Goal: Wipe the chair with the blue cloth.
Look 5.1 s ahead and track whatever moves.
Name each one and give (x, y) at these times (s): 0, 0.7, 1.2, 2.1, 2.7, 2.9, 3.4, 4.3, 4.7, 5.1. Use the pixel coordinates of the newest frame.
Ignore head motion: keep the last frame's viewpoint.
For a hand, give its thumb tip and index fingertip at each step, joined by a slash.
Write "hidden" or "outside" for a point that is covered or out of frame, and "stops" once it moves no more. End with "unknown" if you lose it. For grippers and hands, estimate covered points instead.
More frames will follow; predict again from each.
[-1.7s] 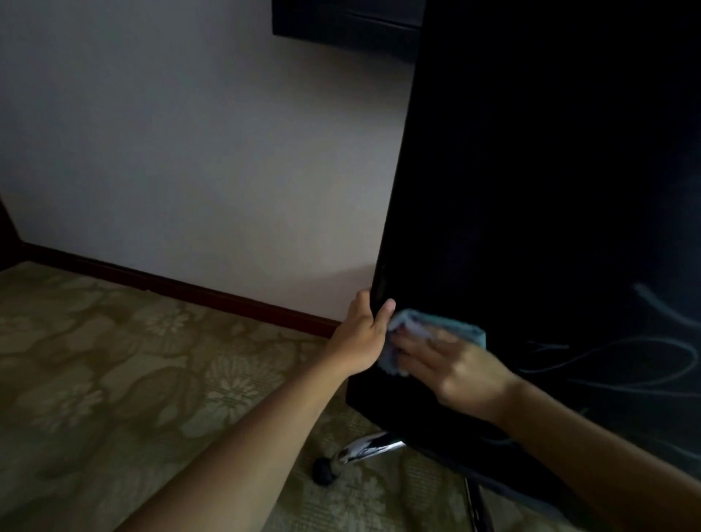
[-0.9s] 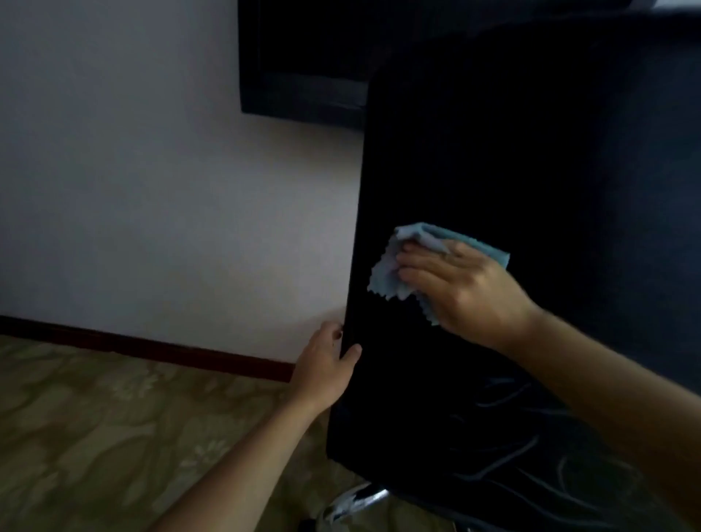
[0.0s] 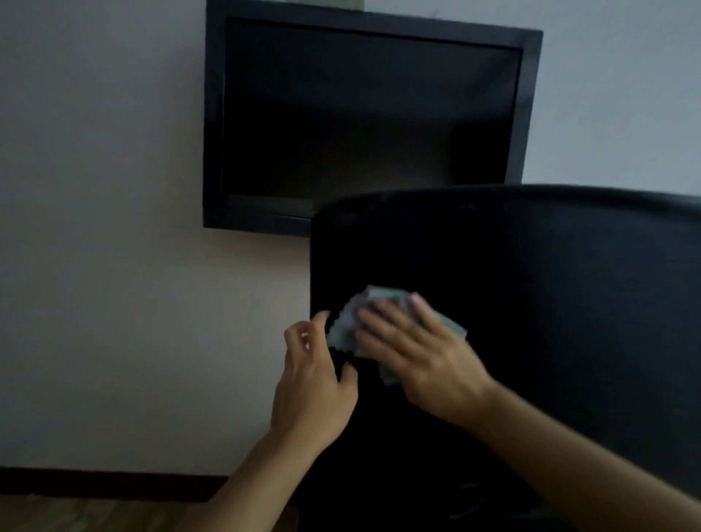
blue cloth: (386, 324) (567, 357) (602, 402) (661, 494) outside outside outside (529, 378) (568, 409) outside
left hand: (353, 357)/(330, 310) (466, 405)/(472, 368) (527, 434)/(562, 383) (563, 462)/(596, 421) (552, 465)/(591, 429) (554, 471)/(593, 435) (563, 477)/(596, 446) (446, 462)/(480, 419) (448, 465)/(471, 424) (450, 458)/(471, 413)
right hand: (392, 355)/(364, 323) (589, 383)/(555, 354) (605, 429)/(595, 387) (639, 522)/(649, 481) outside outside outside (538, 414)/(527, 374) (589, 448)/(569, 397) outside

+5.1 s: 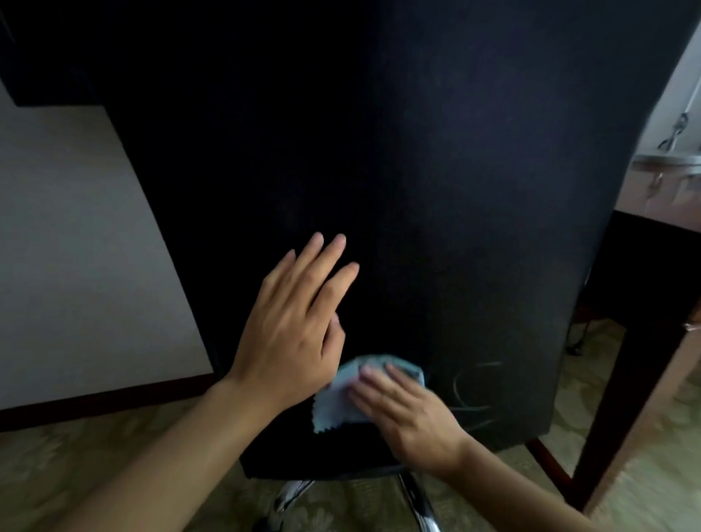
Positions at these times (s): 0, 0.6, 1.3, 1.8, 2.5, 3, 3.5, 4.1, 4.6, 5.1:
blue cloth: (361, 389) (365, 461) (459, 367) (466, 422) (512, 391) (334, 448) (236, 281) (409, 286) (384, 251) (318, 237)
left hand: (328, 310)/(346, 260) (305, 440)/(315, 397) (391, 420)/(414, 386) (414, 406)/(445, 371) (379, 390)/(407, 363) (250, 411)/(269, 368) (236, 393)/(240, 339) (350, 392)/(357, 343) (312, 344)/(312, 299) (306, 293)/(307, 236)
right hand: (379, 400)/(356, 378) (374, 481)/(351, 463) (476, 381)/(451, 356) (481, 432)/(467, 405) (480, 419)/(511, 387) (310, 479)/(321, 435) (258, 304)/(243, 272) (431, 303)/(411, 270) (404, 276)/(388, 239) (323, 272)/(302, 239)

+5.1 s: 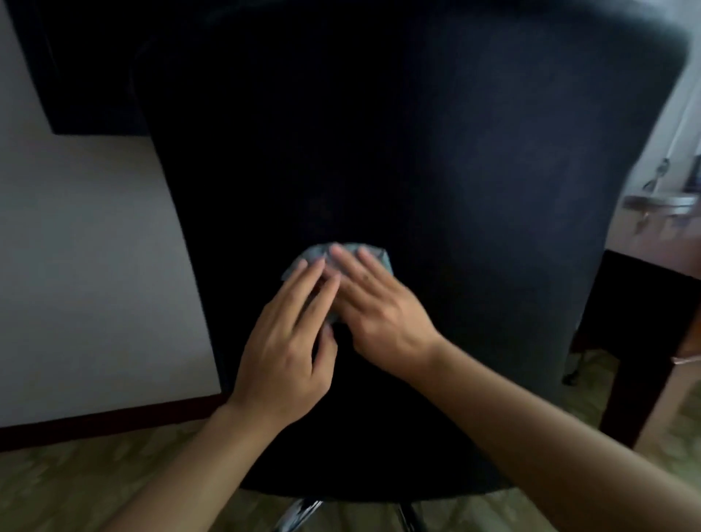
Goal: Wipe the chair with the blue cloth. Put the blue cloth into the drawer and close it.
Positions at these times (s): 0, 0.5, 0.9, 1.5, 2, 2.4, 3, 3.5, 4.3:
blue cloth: (340, 269) (564, 102) (534, 370) (537, 426) outside outside outside outside outside
left hand: (328, 320)/(331, 268) (554, 184)/(598, 113) (506, 429)/(542, 391) (508, 450)/(525, 443) outside outside outside outside outside
right hand: (341, 300)/(324, 269) (586, 148)/(595, 90) (521, 398)/(540, 369) (528, 486)/(522, 438) outside outside outside outside outside

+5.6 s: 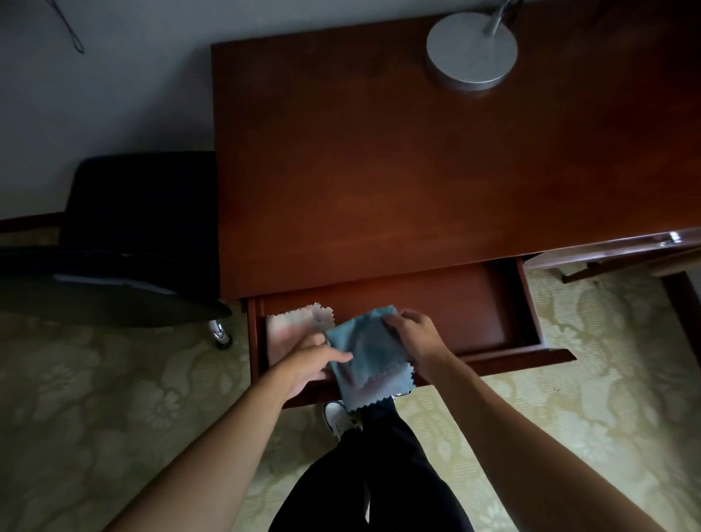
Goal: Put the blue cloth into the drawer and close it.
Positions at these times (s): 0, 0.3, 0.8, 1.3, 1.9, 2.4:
blue cloth: (369, 356) (360, 314) (345, 295) (345, 295) (345, 295) hidden
wooden desk drawer: (403, 327) (403, 327) (403, 327) (394, 313) (397, 297) (382, 286)
left hand: (353, 359)/(345, 345) (342, 313)/(337, 309) (345, 353)/(349, 375) (312, 309)/(340, 335) (250, 306)/(293, 326) (302, 251)/(311, 273)
right hand: (384, 319)/(388, 327) (390, 305)/(392, 290) (348, 370)/(350, 396) (361, 335)/(350, 354) (439, 268)/(416, 271) (399, 252)/(393, 248)

